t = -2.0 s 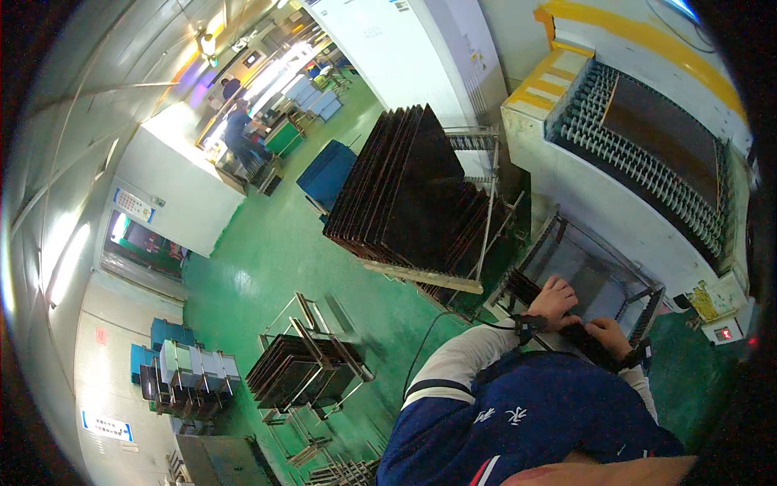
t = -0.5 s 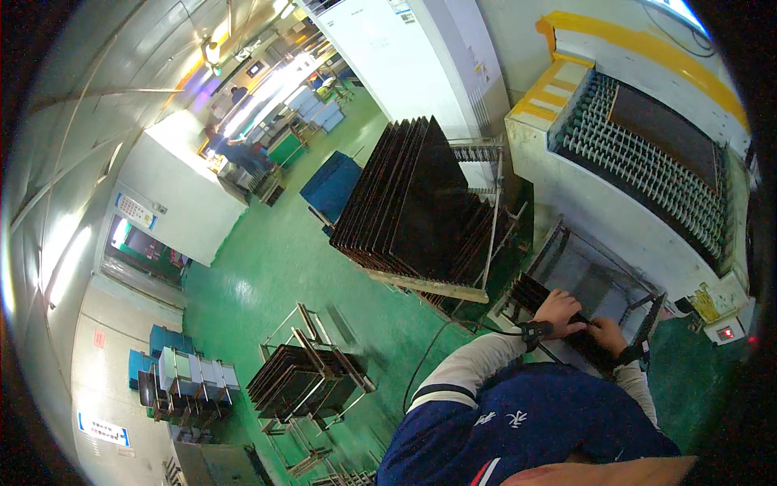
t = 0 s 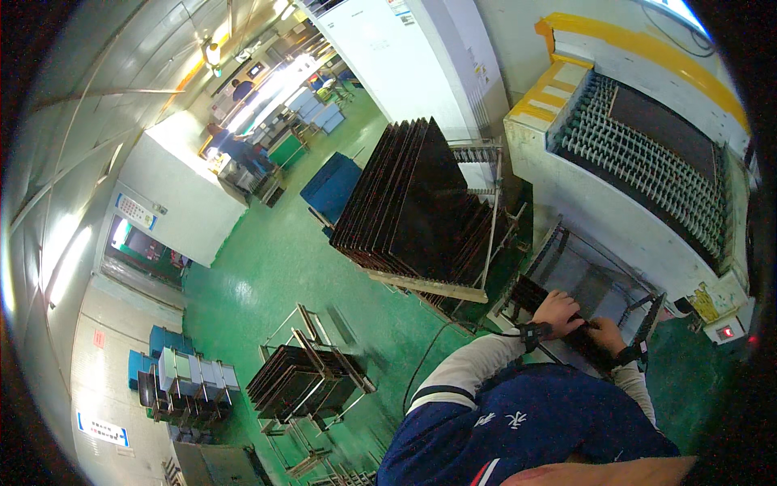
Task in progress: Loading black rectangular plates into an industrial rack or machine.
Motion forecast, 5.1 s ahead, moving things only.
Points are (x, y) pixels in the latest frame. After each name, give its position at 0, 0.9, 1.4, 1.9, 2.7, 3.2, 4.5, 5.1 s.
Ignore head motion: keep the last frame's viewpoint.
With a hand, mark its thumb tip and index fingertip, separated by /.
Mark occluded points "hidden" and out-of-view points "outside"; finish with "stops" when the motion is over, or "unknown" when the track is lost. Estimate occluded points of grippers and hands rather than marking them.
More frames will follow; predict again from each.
black rectangular plate: hidden hidden hidden hidden (566, 333) (563, 325) (680, 195) (669, 162)
left hand: (580, 321)/(573, 313) (578, 321)/(572, 311) (578, 320)/(572, 311) (579, 323)/(576, 309) (569, 337)/(566, 327) (563, 336)/(552, 323) (573, 336)/(564, 322) (570, 334)/(558, 325)
right hand: (588, 330)/(591, 328) (586, 333)/(587, 330) (586, 334)/(587, 328) (586, 333)/(587, 329) (585, 335)/(584, 326) (573, 330)/(576, 329) (683, 246)/(684, 239) (663, 186)/(658, 188)

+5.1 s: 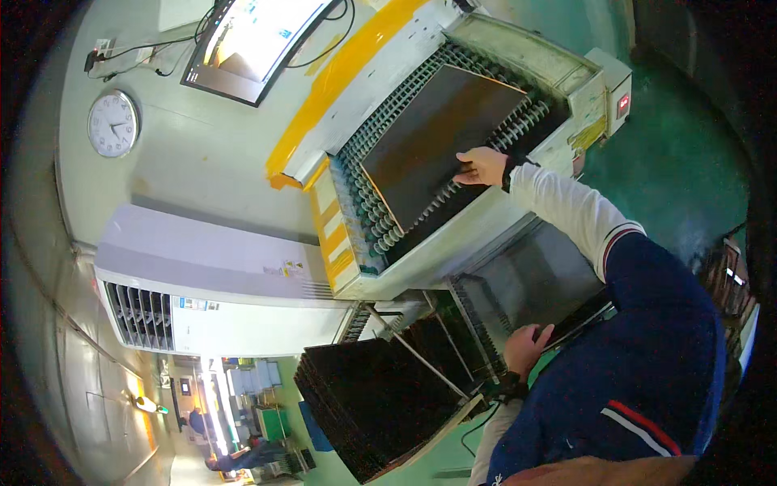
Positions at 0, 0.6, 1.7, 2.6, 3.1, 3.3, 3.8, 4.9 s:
black rectangular plate: (437, 140) (413, 139) stops
black rectangular plate: hidden hidden hidden (485, 410) outside (427, 395) (453, 262) (439, 189)
left hand: (551, 327)/(539, 330) (550, 324)/(538, 330) (538, 341)/(521, 334) (544, 342)/(531, 340) stops
right hand: (460, 153)/(460, 160) (441, 151)/(443, 163) (552, 322)/(552, 310) (561, 307)/(564, 301) (545, 295)/(558, 282) (552, 228)/(564, 219) (536, 191)/(544, 191) (489, 181)/(492, 196)

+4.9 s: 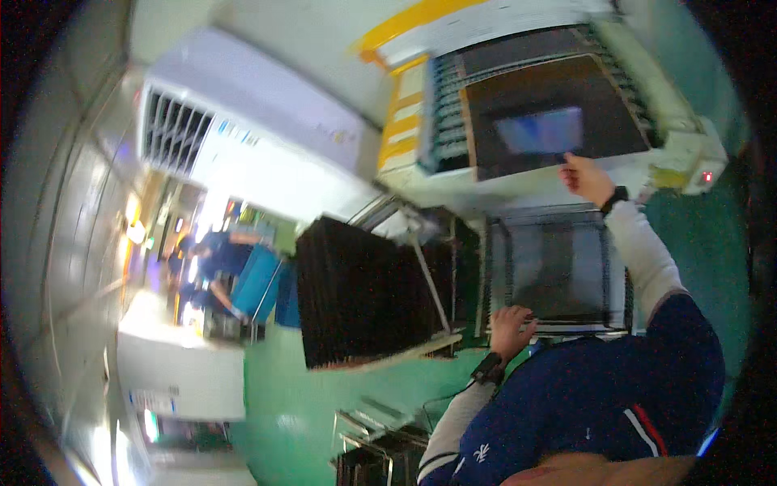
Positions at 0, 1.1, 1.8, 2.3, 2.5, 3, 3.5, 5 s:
black rectangular plate: (549, 117) (521, 50) stops
black rectangular plate: hidden hidden hidden (510, 341) (513, 334) (512, 340) (490, 351) (559, 159)
left hand: (536, 321)/(530, 313) (542, 317)/(534, 302) (543, 318)/(534, 294) (546, 320)/(539, 313) (548, 315)/(539, 312) (550, 319)/(539, 317) (547, 322)/(541, 312) (540, 323)/(534, 320)
right hand: (570, 153)/(566, 167) (565, 310)/(568, 307) (563, 307)/(567, 302) (564, 303)/(570, 299) (566, 300)/(572, 296) (567, 302)/(574, 297) (571, 300)/(581, 292) (592, 195)/(588, 196)

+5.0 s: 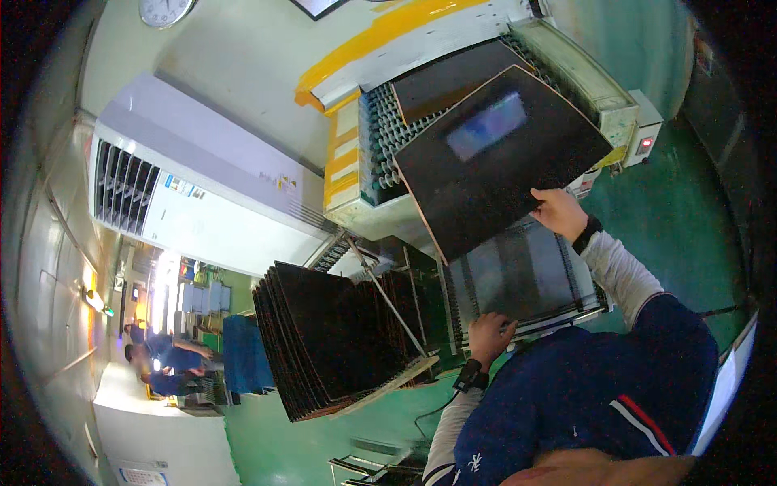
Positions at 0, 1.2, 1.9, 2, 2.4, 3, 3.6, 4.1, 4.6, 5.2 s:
black rectangular plate: (498, 158) (501, 131) (461, 142) (457, 144) (393, 173) stops
black rectangular plate: hidden hidden hidden hidden hidden hidden hidden (518, 315) (525, 316) (504, 322)
right hand: (536, 190)/(532, 192) (512, 174)/(509, 178) (510, 163)/(508, 170) (509, 160)/(506, 169) (507, 256)/(513, 264) (524, 318)/(525, 311) (530, 314)/(533, 306) (534, 309)/(532, 305) (537, 310)/(533, 303) (533, 307)/(541, 298)

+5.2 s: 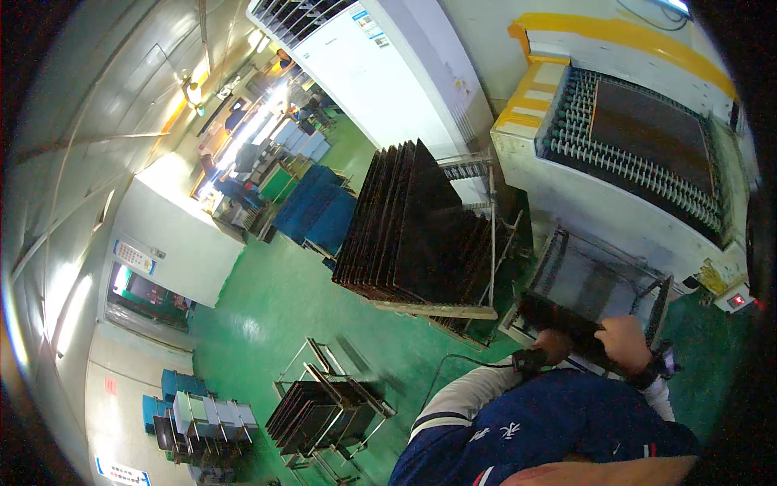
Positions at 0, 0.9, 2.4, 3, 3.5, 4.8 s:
black rectangular plate: (573, 328) (647, 193) (691, 195) (692, 191) (706, 189) (706, 189)
right hand: (599, 336)/(607, 335) (667, 294)/(668, 283) (648, 241)/(644, 249) (649, 234)/(641, 237) (583, 307)/(581, 314) (563, 347)/(563, 344)

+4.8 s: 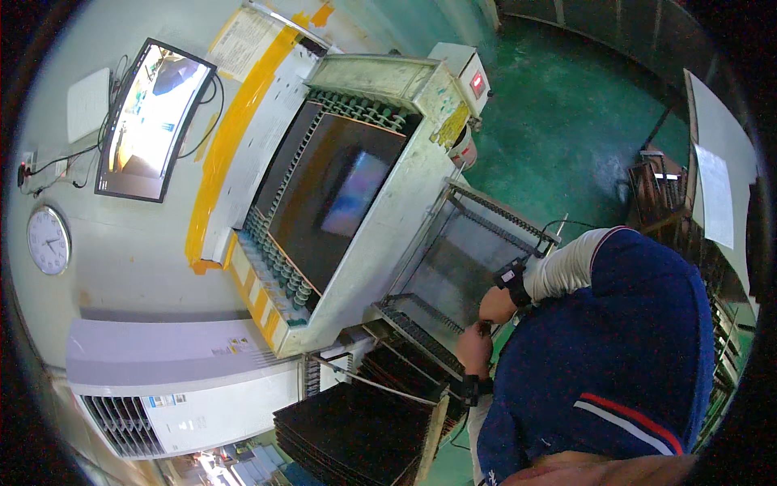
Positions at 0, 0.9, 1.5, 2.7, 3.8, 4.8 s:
black rectangular plate: (484, 328) (461, 339) (446, 340) (394, 225) (377, 218) (363, 209)
left hand: (485, 329)/(483, 326) (463, 339)/(460, 341) (455, 357)/(448, 350) (481, 341)/(479, 340) (503, 338)/(495, 335) (510, 338)/(503, 336)
right hand: (493, 321)/(491, 319) (473, 328)/(473, 322) (460, 317)/(458, 306) (436, 240)/(433, 246) (417, 241)/(417, 250) (398, 233)/(402, 238)

